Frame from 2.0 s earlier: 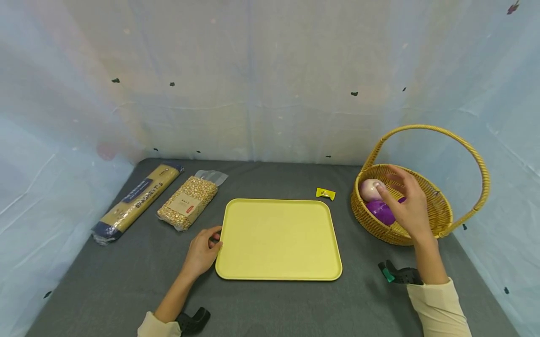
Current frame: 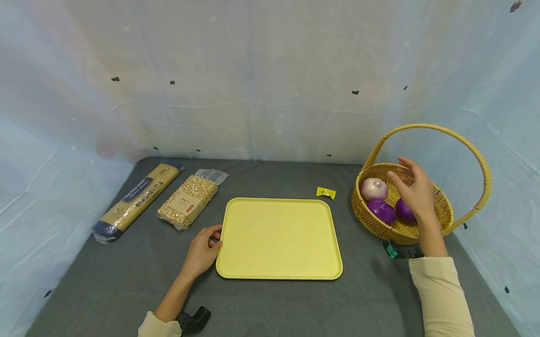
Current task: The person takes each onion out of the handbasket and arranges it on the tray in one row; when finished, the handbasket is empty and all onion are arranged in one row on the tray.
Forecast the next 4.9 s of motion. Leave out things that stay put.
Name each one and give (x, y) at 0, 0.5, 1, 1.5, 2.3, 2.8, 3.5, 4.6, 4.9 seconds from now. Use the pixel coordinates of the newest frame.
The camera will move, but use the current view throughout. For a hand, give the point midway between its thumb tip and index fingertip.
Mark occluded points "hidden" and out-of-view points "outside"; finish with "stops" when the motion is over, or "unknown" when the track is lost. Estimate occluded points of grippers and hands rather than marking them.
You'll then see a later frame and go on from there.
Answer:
right hand: (392, 165) (393, 164) (395, 163) (395, 161) (393, 162) (394, 164) (395, 165) (383, 171) (378, 176)

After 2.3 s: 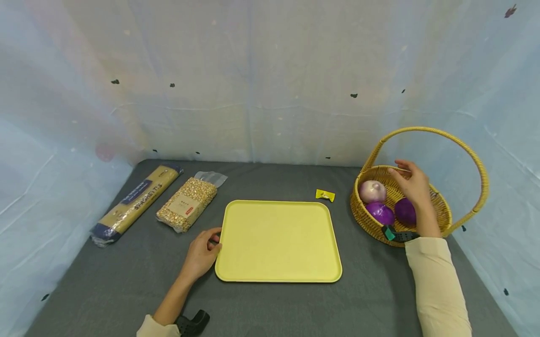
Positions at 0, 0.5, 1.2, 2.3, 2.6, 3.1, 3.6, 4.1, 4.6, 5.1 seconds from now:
pale pink onion: (372, 193) (372, 193) (372, 193) (372, 193) (372, 193) (371, 191) (371, 191) (371, 191) (375, 180) (363, 172)
right hand: (392, 165) (393, 166) (393, 167) (381, 173) (377, 178) (371, 186) (369, 188) (373, 186) (379, 176) (369, 168)

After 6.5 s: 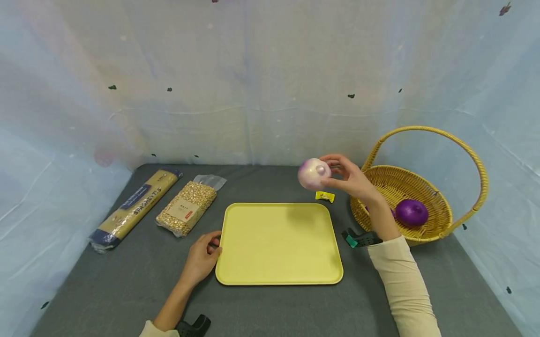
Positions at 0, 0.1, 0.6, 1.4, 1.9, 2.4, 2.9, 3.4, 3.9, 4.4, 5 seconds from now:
pale pink onion: (314, 174) (310, 175) (287, 183) (261, 196) (250, 204) (243, 211) (240, 215) stops
right hand: (320, 172) (315, 173) (292, 179) (265, 193) (252, 200) (243, 207) (240, 210) (240, 209) (241, 209) (245, 206) (259, 194)

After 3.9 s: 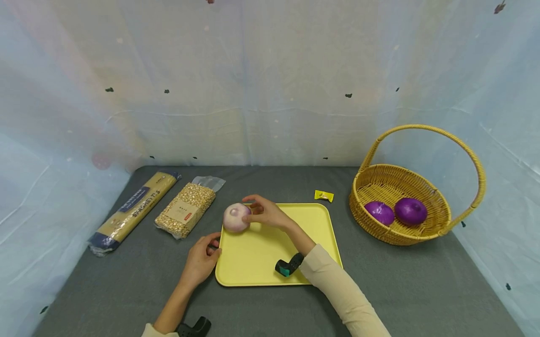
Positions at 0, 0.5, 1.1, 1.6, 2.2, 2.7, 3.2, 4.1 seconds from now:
right hand: (240, 210) (244, 207) (258, 194) (280, 182) (314, 174) (336, 170) (344, 169) (364, 165)

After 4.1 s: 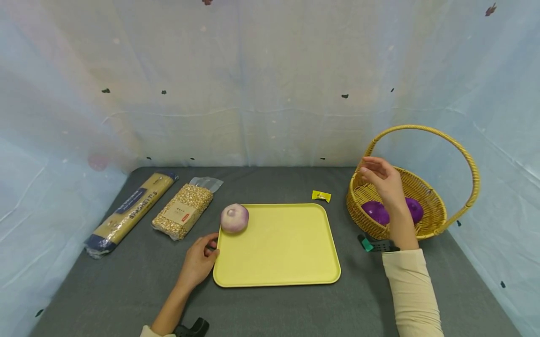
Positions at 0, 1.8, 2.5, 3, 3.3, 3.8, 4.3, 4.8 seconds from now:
right hand: (361, 165) (389, 158) (397, 158) (406, 163) (409, 165) (413, 169) (411, 175) (400, 183)

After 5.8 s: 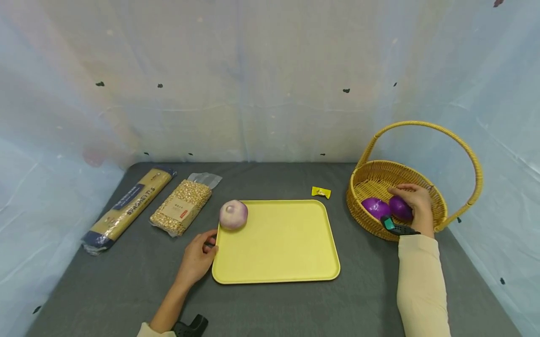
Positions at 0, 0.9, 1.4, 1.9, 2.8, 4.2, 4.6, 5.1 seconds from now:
purple onion: (402, 208) (401, 206) (403, 197) (405, 185) (358, 163) (304, 173) (295, 178) (286, 184)
right hand: (389, 189) (388, 196) (391, 182) (406, 171) (347, 157) (292, 171) (283, 177) (273, 183)

